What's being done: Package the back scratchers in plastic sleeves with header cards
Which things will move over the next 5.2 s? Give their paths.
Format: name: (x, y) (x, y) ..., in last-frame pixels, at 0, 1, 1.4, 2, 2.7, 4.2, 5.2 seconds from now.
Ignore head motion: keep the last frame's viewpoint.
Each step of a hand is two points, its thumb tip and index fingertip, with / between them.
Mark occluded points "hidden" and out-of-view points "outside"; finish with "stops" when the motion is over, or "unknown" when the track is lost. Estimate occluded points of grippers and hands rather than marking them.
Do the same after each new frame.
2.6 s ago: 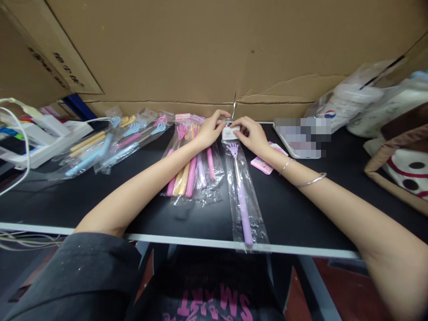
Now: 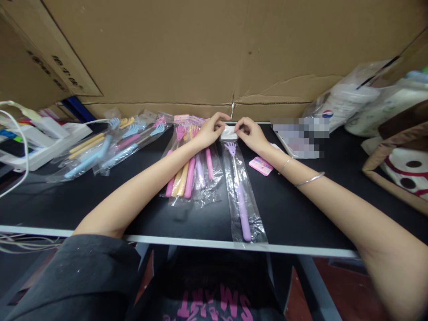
left hand: (223, 128)/(228, 121) (227, 128)/(229, 129) (224, 132)/(229, 128) (223, 133)/(227, 127) (223, 137)/(225, 135) stops

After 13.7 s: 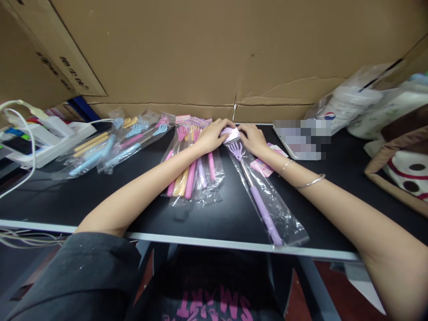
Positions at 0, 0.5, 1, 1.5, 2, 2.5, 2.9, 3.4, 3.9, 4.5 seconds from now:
purple back scratcher in plastic sleeve: (256, 191) (256, 187) (232, 187) (229, 187) (229, 187) (229, 187) (229, 187) (229, 187) (230, 188) (231, 191)
left hand: (225, 135)/(232, 128) (225, 132)/(227, 125) (225, 129)/(226, 127) (222, 131)/(225, 127) (221, 133)/(225, 127) (221, 133)/(226, 127) (222, 133)/(225, 128) (222, 136)/(225, 128) (225, 136)/(226, 132) (230, 149)/(235, 144)

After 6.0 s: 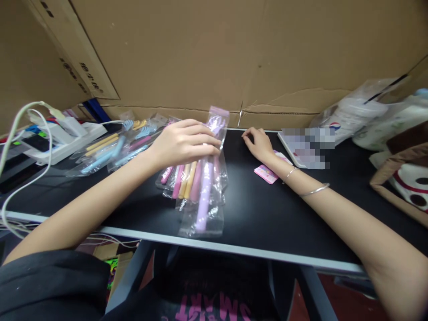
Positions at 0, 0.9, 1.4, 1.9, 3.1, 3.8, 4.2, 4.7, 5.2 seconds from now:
purple back scratcher in plastic sleeve: (207, 174) (186, 176) stops
pink header card with white back: (218, 116) (191, 125) stops
blue back scratcher in plastic sleeve: (137, 152) (137, 152) (145, 140) hidden (235, 177) (238, 184) (238, 185) (240, 191) (241, 191)
left hand: (215, 150)/(215, 155) (152, 140)/(152, 137) (149, 146)/(144, 144) unknown
right hand: (245, 138)/(242, 138) (244, 140)/(240, 141) (244, 142)/(240, 143) (245, 139)/(242, 142) (254, 132)/(249, 131) (241, 141)/(240, 134) (242, 138)/(241, 136) (238, 135)/(235, 138) (238, 135)/(240, 138)

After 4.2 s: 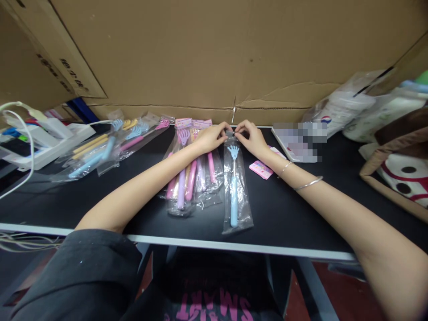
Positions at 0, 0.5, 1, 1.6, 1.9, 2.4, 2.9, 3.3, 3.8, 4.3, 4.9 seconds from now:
blue back scratcher in plastic sleeve: (234, 182) (235, 187) stops
pink header card: hidden hidden hidden (271, 159) (271, 160) (247, 144) (246, 144) (245, 129) (246, 129) (248, 129) (229, 130)
pink header card: hidden hidden hidden (279, 164) (279, 165) hidden hidden hidden (251, 140) (260, 142) hidden
left hand: (225, 137)/(230, 132) (228, 129)/(226, 138) (235, 137)/(229, 138) (229, 139)/(227, 140) (228, 141)/(227, 142) (230, 139)/(228, 140) (230, 140)/(229, 141) (231, 133)/(228, 142) (230, 134)/(228, 142) (230, 131)/(229, 142) (227, 132)/(225, 140)
right hand: (237, 135)/(235, 132) (232, 132)/(229, 134) (233, 131)/(234, 135) (245, 139)/(246, 136) (261, 162)/(260, 150) (241, 140)/(244, 140) (244, 153)/(244, 141) (241, 126)/(246, 132) (243, 130)/(250, 133) (250, 121)/(252, 126) (227, 116)/(229, 125)

